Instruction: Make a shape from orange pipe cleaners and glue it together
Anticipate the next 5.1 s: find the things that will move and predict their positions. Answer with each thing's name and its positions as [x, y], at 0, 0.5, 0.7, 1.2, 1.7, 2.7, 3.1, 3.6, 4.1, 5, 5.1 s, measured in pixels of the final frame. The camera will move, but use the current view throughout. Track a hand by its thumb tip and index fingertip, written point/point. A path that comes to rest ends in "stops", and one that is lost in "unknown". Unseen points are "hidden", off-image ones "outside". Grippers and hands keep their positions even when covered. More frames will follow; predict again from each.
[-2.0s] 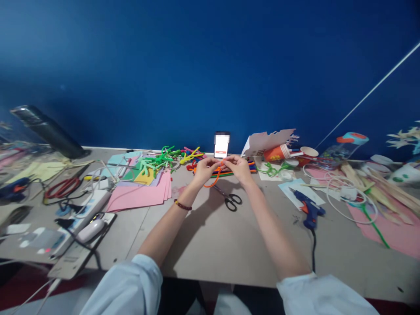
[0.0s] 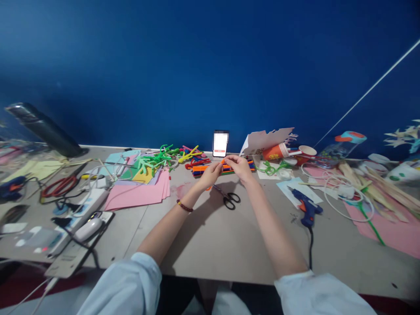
orange pipe cleaner: [211, 186] [211, 187] [211, 187] [213, 184] [213, 183] [227, 163] [230, 163] [231, 162] [233, 162] [218, 150] [218, 150]
left hand: [224, 163]/[221, 172] [227, 163]/[223, 173] [226, 163]/[223, 172] [224, 162]/[223, 172] [224, 161]/[223, 170] [229, 166]/[228, 173] [226, 169]/[228, 167] [224, 171]/[224, 175] [223, 172]/[224, 177] [220, 160]/[224, 162] [219, 160]/[224, 163]
right hand: [225, 159]/[224, 160] [231, 177]/[229, 174] [228, 162]/[225, 160] [223, 162]/[222, 160] [224, 161]/[222, 158] [232, 153]/[233, 155] [237, 151]/[238, 154] [240, 151]/[243, 153] [244, 150]/[245, 152] [226, 165]/[226, 163] [223, 171]/[222, 166]

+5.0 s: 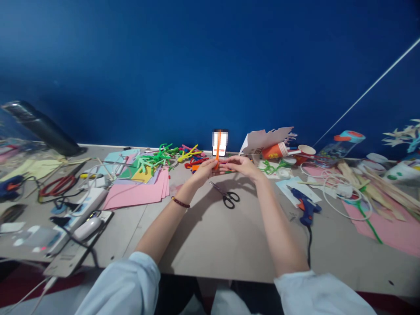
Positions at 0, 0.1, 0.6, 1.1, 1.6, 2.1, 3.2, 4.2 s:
orange pipe cleaner: [218, 149] [217, 149] [214, 148] [214, 145] [207, 143] [201, 139] [229, 168] [229, 172]
left hand: [220, 160]/[224, 162] [219, 159]/[223, 162] [216, 156]/[221, 160] [215, 155]/[220, 159] [210, 153]/[215, 155] [205, 151]/[209, 153] [218, 178]/[219, 181] [220, 181]/[220, 179]
right hand: [226, 165]/[226, 162] [223, 170]/[221, 165] [218, 170]/[217, 166] [218, 167]/[220, 166] [214, 171]/[213, 170] [226, 164]/[221, 165] [229, 170]/[225, 170] [234, 157]/[230, 157]

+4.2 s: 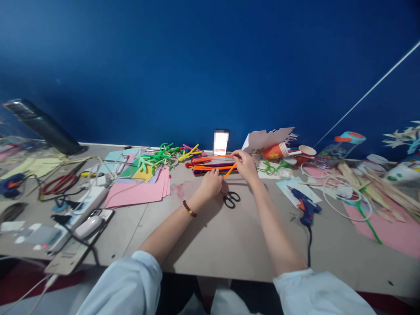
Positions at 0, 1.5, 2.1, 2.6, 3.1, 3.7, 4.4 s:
orange pipe cleaner: [230, 171] [203, 177] [194, 175] [202, 156] [210, 160] stops
orange pipe cleaner: [213, 157] [233, 155] [227, 152] [215, 179] stops
left hand: [220, 181]/[220, 178] [208, 149]/[211, 152] [201, 145]/[204, 150] [215, 156]/[213, 154] [221, 162]/[222, 159] stops
right hand: [235, 157]/[231, 157] [234, 151]/[239, 152] [258, 143]/[265, 146] [231, 151]/[235, 152] [228, 151]/[229, 150] stops

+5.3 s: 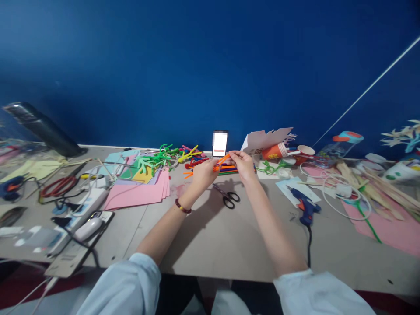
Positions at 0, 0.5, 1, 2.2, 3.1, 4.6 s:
orange pipe cleaner: [190, 174] [191, 178] [191, 178] [210, 162] [224, 184] [235, 171]
orange pipe cleaner: [222, 161] [229, 159] [231, 159] [218, 162] [235, 155] [225, 160]
right hand: [229, 152]/[230, 153] [242, 147]/[244, 149] [245, 147]/[247, 149] [222, 167]/[221, 168] [239, 148]/[244, 148] [226, 159]/[226, 159]

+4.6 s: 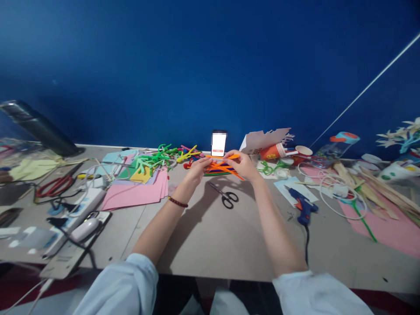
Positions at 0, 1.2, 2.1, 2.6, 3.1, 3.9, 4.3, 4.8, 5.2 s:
orange pipe cleaner: [234, 171] [226, 164] [237, 170] [223, 178] [235, 182] [241, 187] [219, 169] [220, 171] [222, 175]
orange pipe cleaner: [223, 160] [223, 160] [204, 157] [200, 157] [202, 157] [203, 160] [214, 169] [188, 173] [215, 174]
left hand: [214, 159]/[214, 160] [212, 157]/[212, 160] [188, 147]/[191, 157] [189, 146]/[193, 156] [191, 146]/[193, 160] [194, 148]/[193, 151] [219, 169]/[220, 170] [216, 170]/[217, 175] [215, 172]/[216, 175]
right hand: [224, 159]/[225, 159] [224, 160]/[220, 158] [226, 162]/[222, 159] [214, 172]/[212, 165] [217, 161]/[214, 160] [217, 166]/[221, 169] [218, 168]/[220, 170] [218, 170]/[222, 173] [220, 172]/[221, 172]

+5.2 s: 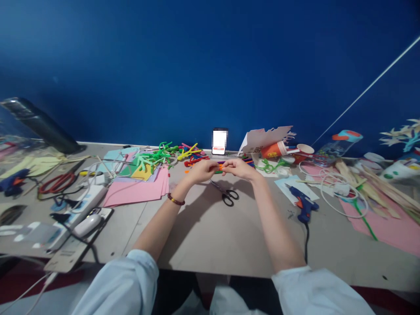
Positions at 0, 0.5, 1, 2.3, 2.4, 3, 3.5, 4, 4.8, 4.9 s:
orange pipe cleaner: [223, 172] [221, 167] [201, 183] [188, 166] [187, 166] [213, 163] [201, 173] stops
orange pipe cleaner: [215, 171] [217, 167] [201, 181] [188, 166] [187, 166] [213, 163] [201, 173] stops
left hand: [215, 169]/[217, 173] [219, 166]/[216, 173] [219, 164]/[213, 169] [212, 163]/[215, 165] stops
right hand: [220, 170]/[222, 170] [220, 168]/[222, 169] [221, 165]/[220, 166] [221, 164]/[219, 164] [221, 164]/[219, 165] [218, 162]/[215, 164] stops

